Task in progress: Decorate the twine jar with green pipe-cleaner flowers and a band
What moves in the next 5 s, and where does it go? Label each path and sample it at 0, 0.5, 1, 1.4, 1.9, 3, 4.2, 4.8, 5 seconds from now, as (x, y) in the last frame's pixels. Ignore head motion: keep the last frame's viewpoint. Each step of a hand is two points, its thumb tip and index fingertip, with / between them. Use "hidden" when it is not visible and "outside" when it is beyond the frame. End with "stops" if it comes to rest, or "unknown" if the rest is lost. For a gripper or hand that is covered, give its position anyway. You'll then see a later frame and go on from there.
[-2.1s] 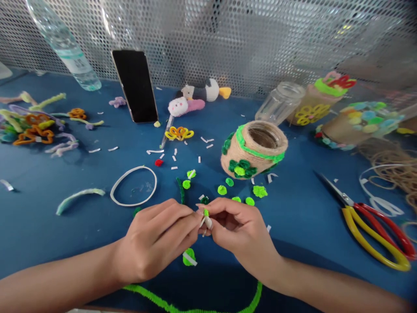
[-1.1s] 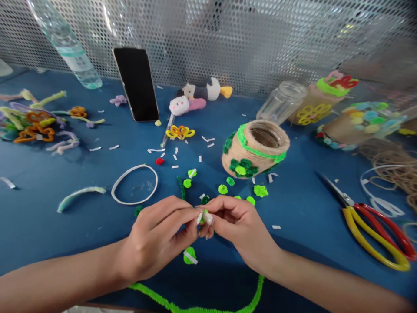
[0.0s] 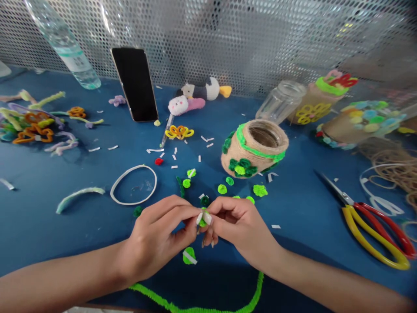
light green pipe-cleaner coil: (204, 218) (205, 217) (210, 190) (205, 183) stops
light green pipe-cleaner coil: (186, 183) (186, 183) (186, 183) (186, 183) (186, 183) (186, 183) (194, 197) stops
small yellowish wad of tape backing: hidden hidden (176, 177) (169, 167) (166, 180) (170, 179) hidden hidden hidden
left hand: (194, 214)/(202, 217) (192, 212)/(198, 219) (169, 177)/(175, 178) (163, 165)/(168, 165) (160, 171)/(172, 167) (168, 168)/(168, 187) (177, 175)/(174, 184) (179, 176)/(181, 172) (184, 181)/(180, 186)
right hand: (201, 222)/(205, 227) (206, 224)/(210, 231) (211, 194)/(208, 193) (210, 184)/(199, 175) (210, 200)/(197, 197) (215, 206)/(215, 215) (196, 196)/(193, 200) (193, 258)/(191, 263) (189, 255)/(192, 255)

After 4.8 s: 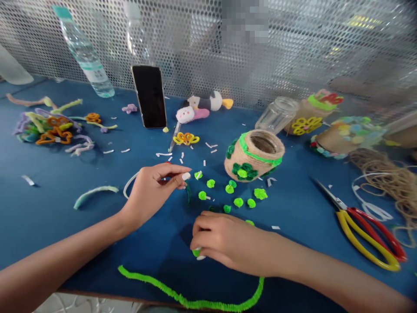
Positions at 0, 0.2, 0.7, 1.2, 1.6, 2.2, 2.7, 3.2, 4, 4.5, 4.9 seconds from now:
light green pipe-cleaner coil: (196, 251) (196, 247) (209, 228) (210, 218) (199, 209) (201, 215) stops
light green pipe-cleaner coil: (199, 175) (199, 175) (199, 175) (199, 175) (199, 175) (199, 175) (208, 188) (220, 204) (214, 218) (216, 218) (218, 217)
left hand: (190, 176)/(191, 174) (194, 181)/(190, 186) (196, 188)/(200, 186) (212, 218)/(206, 191) (198, 209)/(201, 188) (201, 194)/(203, 203) (186, 169)/(187, 165) (203, 196)/(202, 200) (205, 215)/(218, 210) (203, 215)/(212, 219) (205, 216)/(213, 220)
right hand: (201, 252)/(199, 258) (198, 249)/(200, 251) (215, 225)/(213, 234) (221, 213)/(220, 223) (227, 201)/(227, 214) (217, 200)/(216, 215) (207, 174)/(201, 179) (221, 199)/(212, 201) (213, 223)/(213, 218) (216, 212)/(211, 213) (219, 209)/(222, 204)

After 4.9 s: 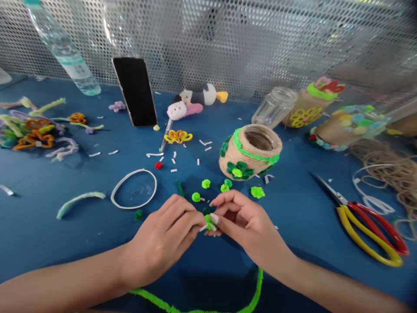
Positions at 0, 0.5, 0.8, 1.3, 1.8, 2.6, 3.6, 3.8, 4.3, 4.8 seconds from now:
light green pipe-cleaner coil: (210, 223) (208, 202) (190, 181) (194, 179) stops
left hand: (197, 222)/(205, 226) (189, 211)/(197, 214) (174, 185)/(177, 186) (199, 234)/(210, 237) (220, 231)/(234, 229) (211, 166)/(208, 152) (206, 179)/(202, 165) (211, 185)/(207, 170) (215, 182)/(212, 169) (207, 168)/(203, 154)
right hand: (210, 215)/(214, 208) (210, 197)/(207, 198) (198, 178)/(183, 182) (212, 240)/(212, 235) (240, 228)/(233, 206) (222, 167)/(217, 163) (206, 175)/(202, 175) (212, 172)/(208, 167) (223, 169)/(215, 162) (217, 170)/(209, 163)

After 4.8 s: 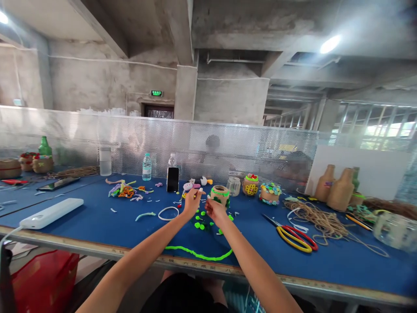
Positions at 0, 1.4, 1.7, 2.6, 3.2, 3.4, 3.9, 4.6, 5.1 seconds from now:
left hand: (203, 192)/(202, 190) (197, 189)/(197, 190) (201, 194)/(200, 195) (200, 197)/(200, 200) (210, 167)/(211, 170) (214, 162)/(213, 163) (212, 164)/(214, 164) (212, 169)/(214, 165) (212, 172)/(212, 169)
right hand: (207, 196)/(205, 197) (202, 198)/(200, 199) (204, 197)/(201, 199) (202, 201)/(201, 201) (211, 167)/(213, 168) (214, 161)/(215, 162) (213, 168)/(212, 167) stops

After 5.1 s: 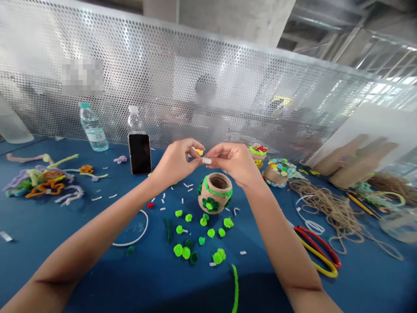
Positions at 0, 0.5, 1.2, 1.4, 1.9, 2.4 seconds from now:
small yellowish wad of tape backing: (199, 152) (200, 152) (191, 157) (201, 152) (202, 150) (200, 148)
left hand: (205, 160)/(206, 153) (203, 144)/(204, 148) (185, 141)/(203, 146) (199, 146)/(204, 148) (206, 150)/(202, 147) (199, 148)/(193, 138)
right hand: (205, 160)/(208, 157) (210, 155)/(215, 151) (192, 163)/(189, 163) (200, 157)/(201, 150) (205, 149)/(207, 147) (206, 153)/(199, 138)

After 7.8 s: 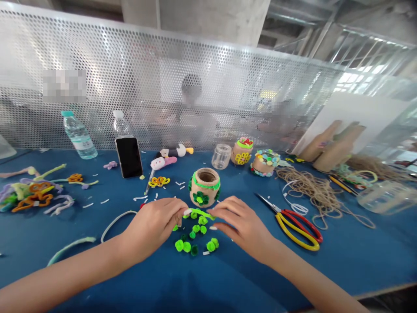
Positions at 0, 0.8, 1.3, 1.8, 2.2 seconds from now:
long bright green pipe cleaner: (201, 213) (200, 218) (192, 217) (149, 212) (115, 208)
left hand: (182, 208)/(183, 219) (180, 219)/(183, 222) (146, 218)/(155, 221) unknown
right hand: (215, 224)/(209, 215) (221, 221)/(220, 230) (229, 219)/(231, 229) (212, 222)/(202, 218) (202, 220)/(203, 227)

